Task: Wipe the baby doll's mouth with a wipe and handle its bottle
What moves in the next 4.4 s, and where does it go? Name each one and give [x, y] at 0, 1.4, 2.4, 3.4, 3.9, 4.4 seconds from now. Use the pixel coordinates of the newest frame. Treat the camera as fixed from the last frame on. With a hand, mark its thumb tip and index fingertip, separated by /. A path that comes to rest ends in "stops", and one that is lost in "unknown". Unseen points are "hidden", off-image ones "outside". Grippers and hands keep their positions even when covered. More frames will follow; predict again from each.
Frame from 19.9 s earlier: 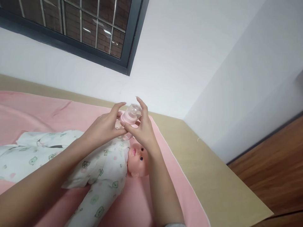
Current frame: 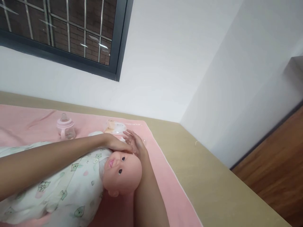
baby doll in white printed pajamas: [64, 180] [67, 187] stops
white wipe: hidden [117, 139] [104, 162] [107, 157] [110, 154] hidden
left hand: [133, 153]/[129, 161] [118, 143]/[116, 141] [108, 166]/[106, 169] [110, 156]/[109, 160] [112, 153]/[110, 157] unknown

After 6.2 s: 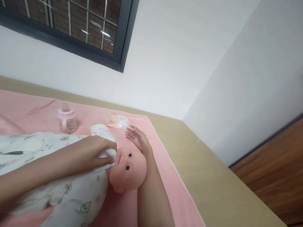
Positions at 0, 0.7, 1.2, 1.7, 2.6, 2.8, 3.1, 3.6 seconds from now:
white wipe: [110, 155] [112, 151] [113, 149] [114, 151] [107, 138] [106, 133] [110, 125] [126, 134]
right hand: [133, 129]/[131, 126] [133, 129]/[131, 127] [133, 129]/[131, 126] [133, 129]/[131, 126] [136, 129]/[130, 130] [122, 140]/[113, 138] [125, 128]/[118, 126] [130, 134]/[129, 135]

